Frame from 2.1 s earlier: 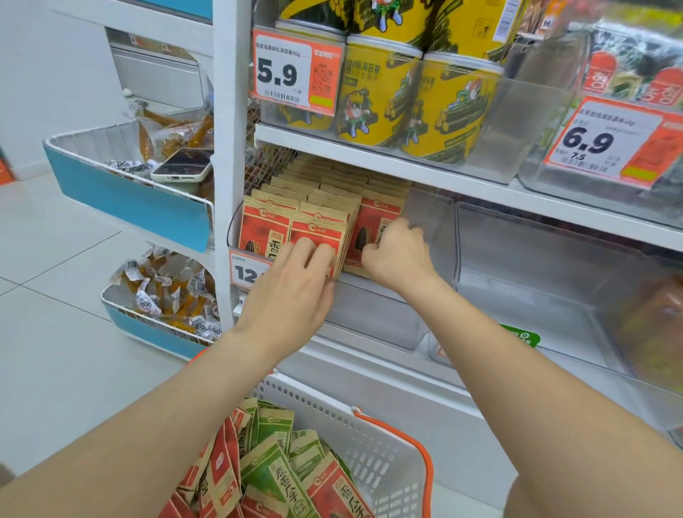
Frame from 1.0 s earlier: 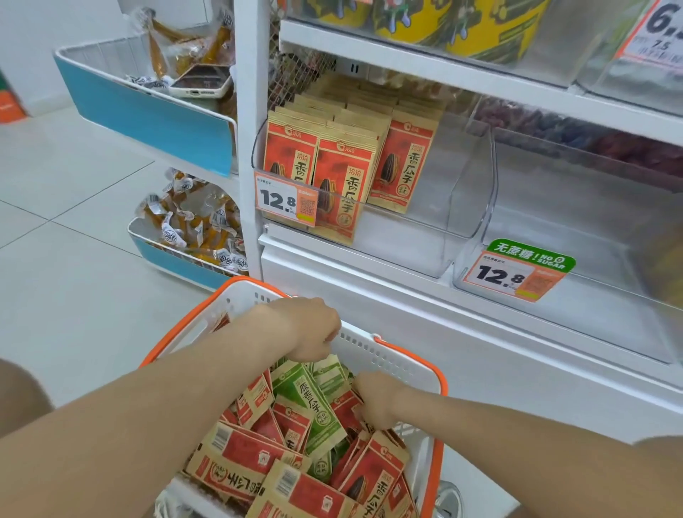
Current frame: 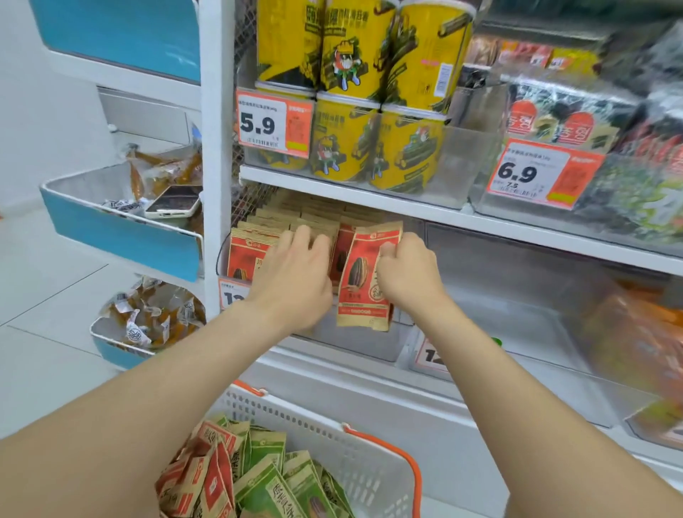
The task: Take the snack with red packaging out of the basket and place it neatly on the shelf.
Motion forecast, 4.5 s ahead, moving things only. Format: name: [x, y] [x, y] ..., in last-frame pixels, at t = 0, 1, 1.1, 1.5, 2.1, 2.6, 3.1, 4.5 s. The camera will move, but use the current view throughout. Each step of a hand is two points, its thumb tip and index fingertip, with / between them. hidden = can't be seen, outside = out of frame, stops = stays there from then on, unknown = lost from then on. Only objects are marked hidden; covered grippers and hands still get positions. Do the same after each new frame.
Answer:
red sunflower seed packet: [367, 276] [349, 265] [349, 264] [345, 282] stops
red sunflower seed packet: outside outside outside outside outside outside [335, 387] [364, 249]
left hand: [318, 273]/[321, 249] [316, 295]/[326, 251] [317, 293]/[327, 257] [314, 341]/[309, 340] [331, 480]/[326, 473] [301, 425]/[313, 396] [327, 328]/[316, 360] [311, 301]/[322, 295]
right hand: [390, 244]/[391, 256] [351, 279]/[357, 280] [360, 280]/[365, 280] [352, 344]/[354, 351] outside [332, 471]/[342, 465] [353, 323]/[349, 324] [379, 260]/[386, 242]

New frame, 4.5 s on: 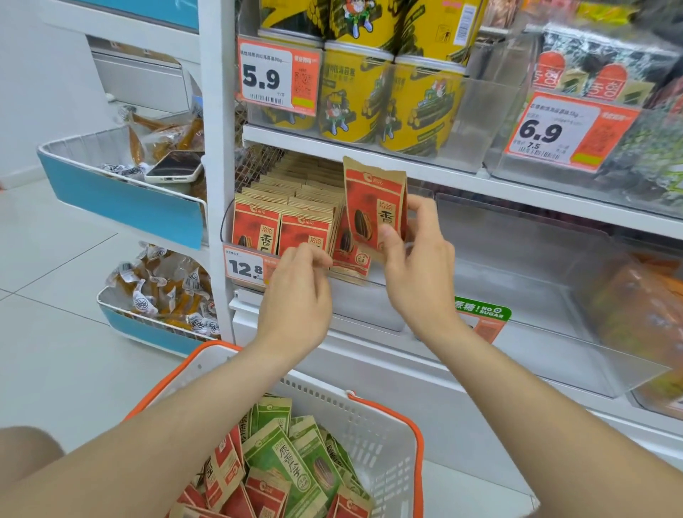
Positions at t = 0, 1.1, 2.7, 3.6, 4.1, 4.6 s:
red sunflower seed packet: [375, 210] [355, 238] [356, 301] stops
red sunflower seed packet: [350, 505] [350, 505] [351, 506] [340, 272] [373, 231] [376, 225]
left hand: [318, 267]/[329, 262] [311, 313]/[320, 269] [310, 437]/[325, 433] [288, 238]/[316, 256] [330, 212]/[339, 236] [341, 224]/[340, 246]
right hand: [389, 225]/[397, 207] [363, 248]/[378, 242] [357, 464]/[348, 478] [344, 262]/[344, 274] [377, 213]/[384, 224] [385, 213]/[386, 226]

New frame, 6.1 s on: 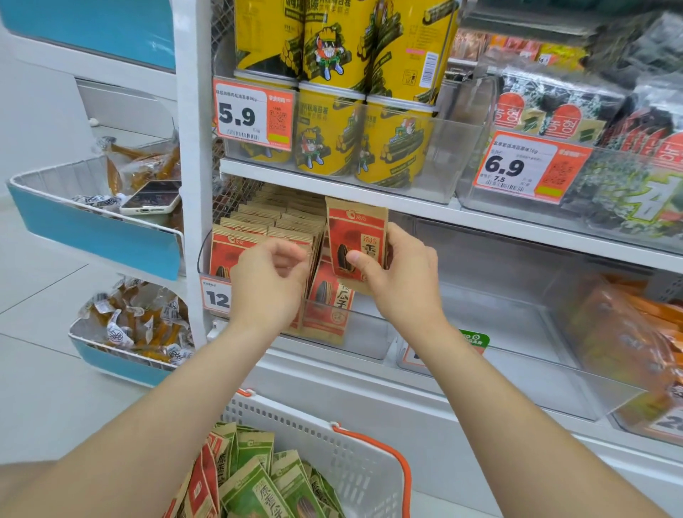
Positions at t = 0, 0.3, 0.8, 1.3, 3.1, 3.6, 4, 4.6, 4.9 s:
red sunflower seed packet: [356, 244] [335, 293] [335, 272] [331, 270] [325, 296] [325, 296] [325, 296] hidden hidden
red sunflower seed packet: hidden hidden hidden hidden outside [297, 371] [282, 345] [328, 293] [328, 289]
left hand: [304, 265]/[306, 257] [291, 297]/[309, 279] [292, 297]/[305, 290] [294, 300]/[303, 295] [228, 490]/[259, 459] [292, 369]/[292, 357] [247, 288]/[272, 312] [289, 324]/[302, 308] [292, 323]/[307, 307]
right hand: [350, 251]/[359, 241] [328, 298]/[346, 290] [335, 291]/[349, 276] [316, 296]/[339, 278] [286, 491]/[287, 510] [319, 320]/[305, 373] [284, 316]/[285, 311] [329, 289]/[336, 289] [316, 316]/[329, 295]

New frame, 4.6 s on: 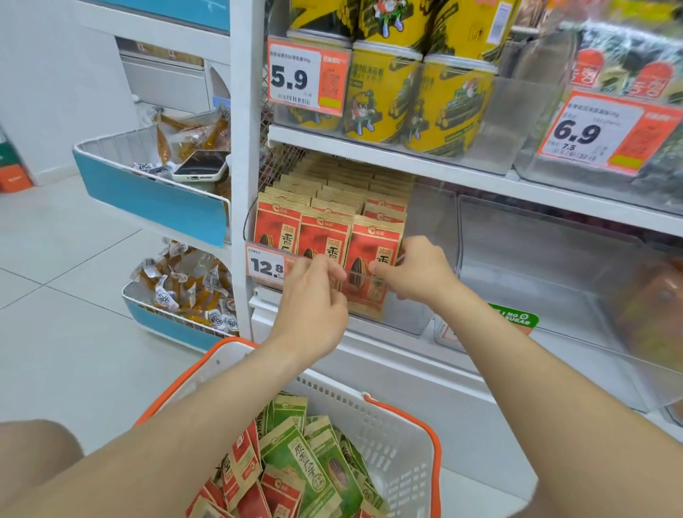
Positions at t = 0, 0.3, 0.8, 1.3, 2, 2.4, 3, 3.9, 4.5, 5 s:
red sunflower seed packet: outside outside outside outside outside outside [323, 456] [416, 203] [373, 256] [363, 265]
left hand: [332, 292]/[346, 277] [335, 292]/[350, 277] [342, 294]/[357, 288] [337, 311]/[337, 306] [311, 458]/[301, 449] [326, 469]/[317, 460] [344, 373]/[323, 401] [331, 250]/[339, 231] [333, 287]/[340, 253] [336, 288]/[338, 253]
right hand: [370, 261]/[378, 262] [357, 288]/[369, 268] [349, 277]/[369, 269] [351, 276]/[382, 259] [382, 463]/[386, 465] outside/[349, 500] [350, 387]/[348, 384] [402, 211]/[414, 197] [365, 266]/[373, 276] [360, 257]/[374, 254]

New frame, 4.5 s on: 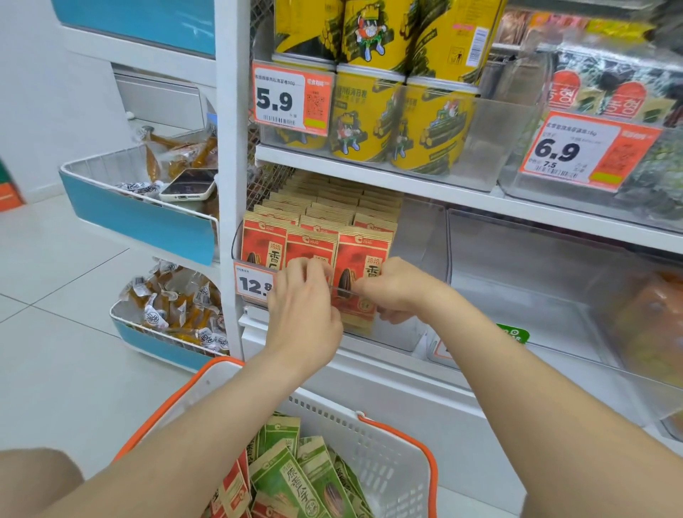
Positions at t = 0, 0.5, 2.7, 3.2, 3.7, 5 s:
red sunflower seed packet: [360, 276] [351, 284] [351, 279] [386, 251] stops
red sunflower seed packet: outside outside outside outside outside [423, 273]
left hand: [322, 305]/[328, 271] [325, 306]/[327, 271] [293, 352]/[288, 332] unknown
right hand: [355, 283]/[363, 293] [350, 274]/[363, 271] [340, 303]/[344, 263] outside [275, 502]/outside [423, 260]/[415, 228]

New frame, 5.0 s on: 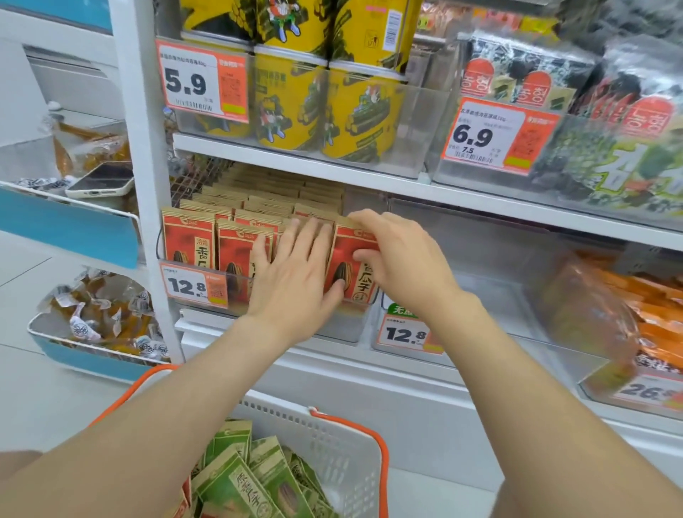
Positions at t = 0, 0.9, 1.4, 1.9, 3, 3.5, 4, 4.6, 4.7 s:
red sunflower seed packet: [353, 263] [348, 238] [349, 218] [359, 216] [356, 219] [356, 219] [356, 219] [356, 219] hidden
red sunflower seed packet: hidden hidden hidden hidden outside outside [192, 507] [292, 286] [317, 259]
left hand: [343, 279]/[323, 227] [314, 271]/[312, 229] stops
right hand: [359, 249]/[349, 217] [374, 237]/[370, 218] [367, 236]/[362, 213] [345, 251]/[341, 214] [259, 488]/[262, 490] outside [220, 469]/[209, 482] [283, 275]/[298, 259] [314, 246]/[325, 228]

